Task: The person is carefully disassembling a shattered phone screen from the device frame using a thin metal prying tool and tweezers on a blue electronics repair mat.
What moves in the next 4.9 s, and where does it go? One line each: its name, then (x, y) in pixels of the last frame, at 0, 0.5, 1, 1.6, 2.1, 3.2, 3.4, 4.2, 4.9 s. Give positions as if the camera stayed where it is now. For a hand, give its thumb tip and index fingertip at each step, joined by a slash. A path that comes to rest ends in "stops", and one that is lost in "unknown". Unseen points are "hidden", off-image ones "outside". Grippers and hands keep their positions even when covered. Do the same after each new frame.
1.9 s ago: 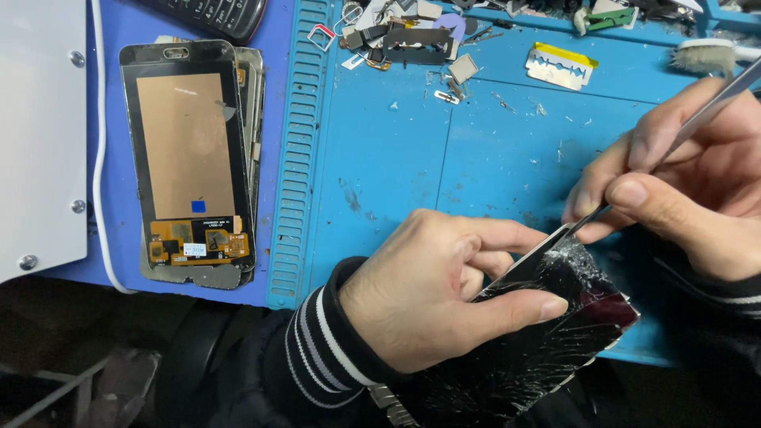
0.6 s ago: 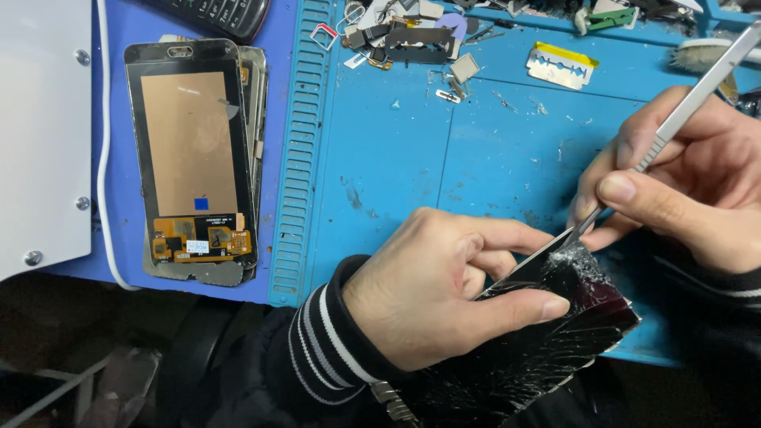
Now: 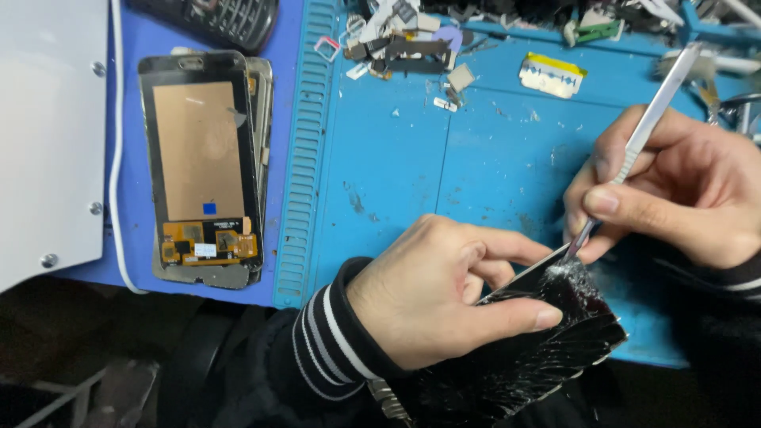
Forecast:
shattered black phone screen: (511, 347) (555, 296) (581, 266) (501, 244) (495, 243) (430, 224) (435, 215) (435, 197) (432, 199)
metal scalpel prying tool: (631, 152) (642, 136) (724, 82) (677, 100) (648, 109) (638, 135) (679, 119) (714, 133) (696, 139)
left hand: (535, 319)/(553, 279) (510, 312)/(518, 202) (430, 277)/(453, 109) (472, 286)/(371, 52) (481, 297)/(360, 81) (461, 209)/(495, 155) (464, 201)/(502, 150) (471, 183)/(498, 127) (468, 186)/(497, 136)
right hand: (596, 206)/(607, 181) (609, 170)/(617, 142) (690, 104)/(694, 73) (650, 115)/(653, 89) (634, 121)/(629, 102) (608, 144)/(604, 134) (620, 145)/(618, 140) (667, 140)/(700, 111) (644, 151)/(670, 128)

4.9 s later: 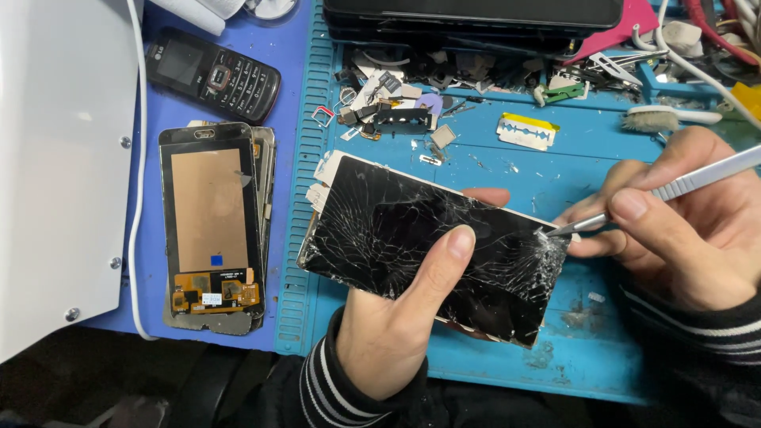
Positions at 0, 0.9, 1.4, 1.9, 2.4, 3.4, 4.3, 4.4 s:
shattered black phone screen: (434, 248) (422, 273) (429, 278) (448, 281) (442, 262) (430, 256) stops
metal scalpel prying tool: (668, 191) (657, 189) (692, 166) (671, 184) (701, 185) (668, 196) (678, 198) (669, 182)
left hand: (465, 237)/(487, 194) (446, 252)/(472, 215) (457, 258)/(479, 222) (479, 261)/(502, 222) (476, 251)/(493, 206) (467, 252)/(482, 213) (480, 263)/(494, 225) (476, 261)/(493, 226)
right hand: (625, 203)/(644, 182) (625, 205)/(636, 188) (654, 192)/(661, 160) (631, 204)/(639, 185) (667, 191)/(685, 171) (653, 196)/(660, 165) (654, 189)/(655, 169) (657, 179)/(656, 154)

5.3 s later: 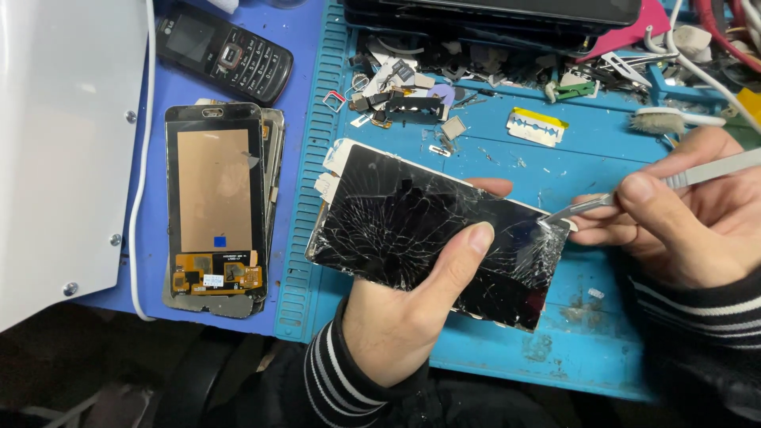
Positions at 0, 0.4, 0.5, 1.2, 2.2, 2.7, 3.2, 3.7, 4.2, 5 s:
shattered black phone screen: (440, 235) (440, 236) (441, 237) (445, 237) (436, 235) (441, 233) (443, 240) (447, 238) (428, 222) (385, 204)
metal scalpel prying tool: (666, 184) (673, 188) (673, 188) (665, 180) (672, 185) (642, 197) (626, 233) (607, 236) (681, 185) (603, 207)
left hand: (483, 234)/(497, 197) (484, 236)/(498, 194) (483, 235)/(497, 194) (489, 240)/(511, 204) (478, 231)/(491, 192) (484, 236)/(503, 200) (500, 247)/(516, 207) (501, 248)/(516, 207) (463, 212)/(475, 169) (404, 185)/(414, 137)
right hand: (639, 186)/(653, 167) (644, 186)/(659, 175) (641, 186)/(655, 178) (633, 182)/(642, 182) (652, 180)/(669, 163) (558, 261)/(589, 203) (556, 240)/(567, 224) (559, 227)/(575, 218) (597, 203)/(617, 191) (554, 234)/(558, 201)

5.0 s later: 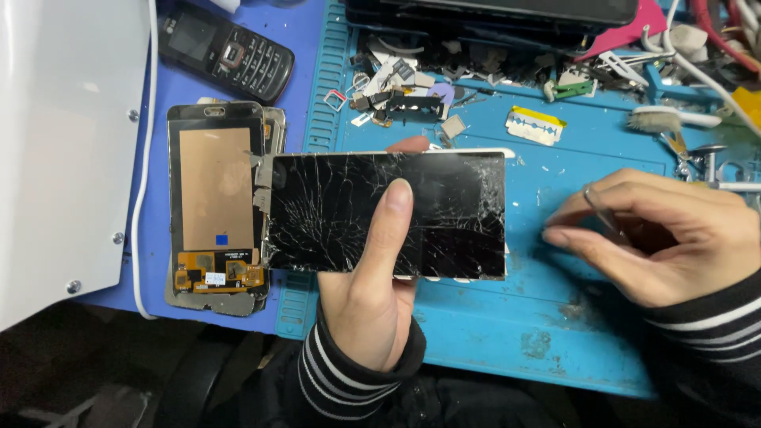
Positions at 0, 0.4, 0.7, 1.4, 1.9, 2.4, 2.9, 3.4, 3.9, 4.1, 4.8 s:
shattered black phone screen: (386, 215) (398, 236) (404, 244) (435, 242) (442, 230) (439, 226) (441, 230) (437, 235) (436, 234) (435, 233) (439, 238)
metal scalpel prying tool: (609, 218) (570, 229) (594, 203) (725, 172) (690, 188) (675, 200) (665, 201) (665, 202) (674, 202) (676, 204) (659, 200)
left hand: (405, 197)/(416, 147) (427, 217)/(438, 167) (436, 228)/(448, 175) (474, 227)/(488, 181) (482, 226)/(495, 179) (478, 222)/(496, 183) (477, 232)/(500, 198) (469, 223)/(490, 193) (467, 226)/(487, 192) (471, 228)/(492, 193) (477, 234)/(500, 205)
right hand: (558, 243)/(563, 210) (533, 263)/(548, 238) (574, 230)/(560, 206) (683, 177)/(741, 147) (662, 191)/(696, 160) (649, 195)/(662, 167) (640, 203)/(657, 176) (631, 210)/(649, 180) (646, 201)/(667, 167) (649, 200)/(665, 167) (622, 214)/(634, 198)

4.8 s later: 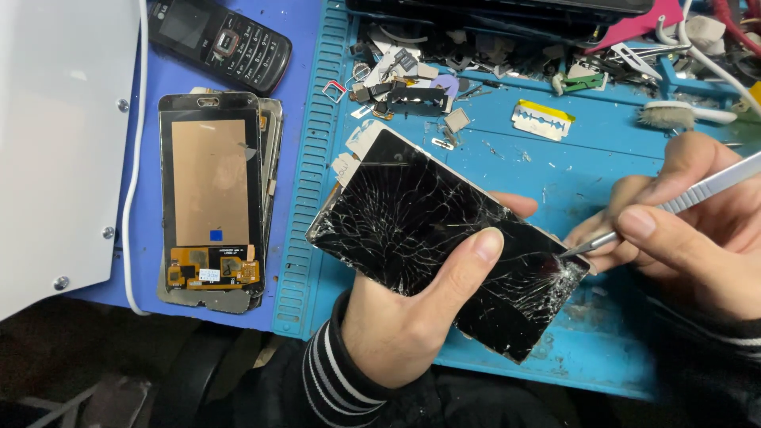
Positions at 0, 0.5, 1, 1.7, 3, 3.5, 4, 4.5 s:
shattered black phone screen: (447, 245) (430, 232) (440, 236) (440, 235) (446, 243) (446, 241) (446, 241) (439, 238)
metal scalpel prying tool: (675, 206) (705, 221) (687, 230) (681, 259) (690, 218) (691, 218) (697, 224) (693, 211)
left hand: (489, 241)/(514, 210) (465, 219)/(486, 186) (480, 232)/(505, 203) (481, 232)/(504, 196) (489, 241)/(510, 209) (486, 237)/(506, 200) (485, 238)/(507, 203) (482, 235)/(501, 200)
right hand: (635, 219)/(649, 203) (679, 221)/(685, 194) (653, 225)/(677, 190) (650, 254)/(685, 224) (652, 221)/(673, 190) (652, 211)/(632, 216) (658, 221)/(671, 188) (652, 217)/(682, 176)

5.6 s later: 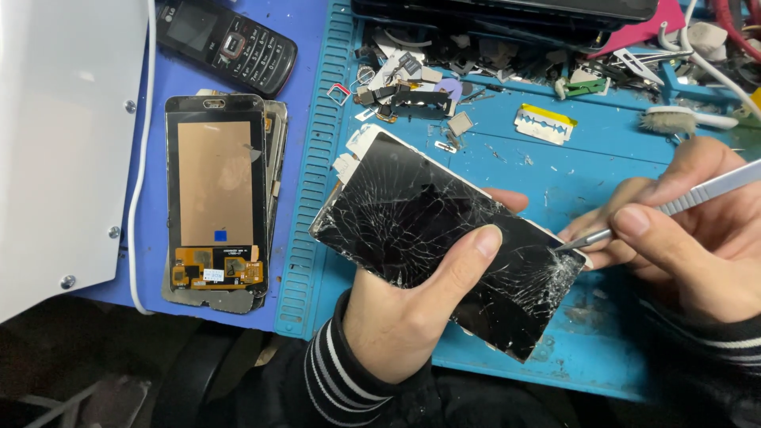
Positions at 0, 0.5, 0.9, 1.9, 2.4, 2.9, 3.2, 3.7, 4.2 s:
shattered black phone screen: (448, 244) (447, 243) (442, 242) (449, 245) (441, 235) (441, 236) (445, 238) (444, 237) (431, 231)
metal scalpel prying tool: (672, 207) (667, 208) (678, 199) (661, 215) (653, 227) (662, 213) (656, 213) (651, 214) (672, 213)
left hand: (488, 242)/(507, 211) (484, 236)/(503, 210) (478, 234)/(496, 208) (493, 242)/(512, 214) (468, 217)/(478, 182) (480, 230)/(494, 192) (485, 234)/(498, 198) (488, 234)/(496, 200) (465, 218)/(472, 182)
right hand: (630, 215)/(651, 194) (622, 226)/(641, 207) (648, 207)/(665, 175) (617, 237)/(633, 219) (609, 256)/(625, 240) (629, 220)/(651, 191) (615, 230)/(631, 211) (604, 238)/(620, 223) (637, 224)/(645, 199)

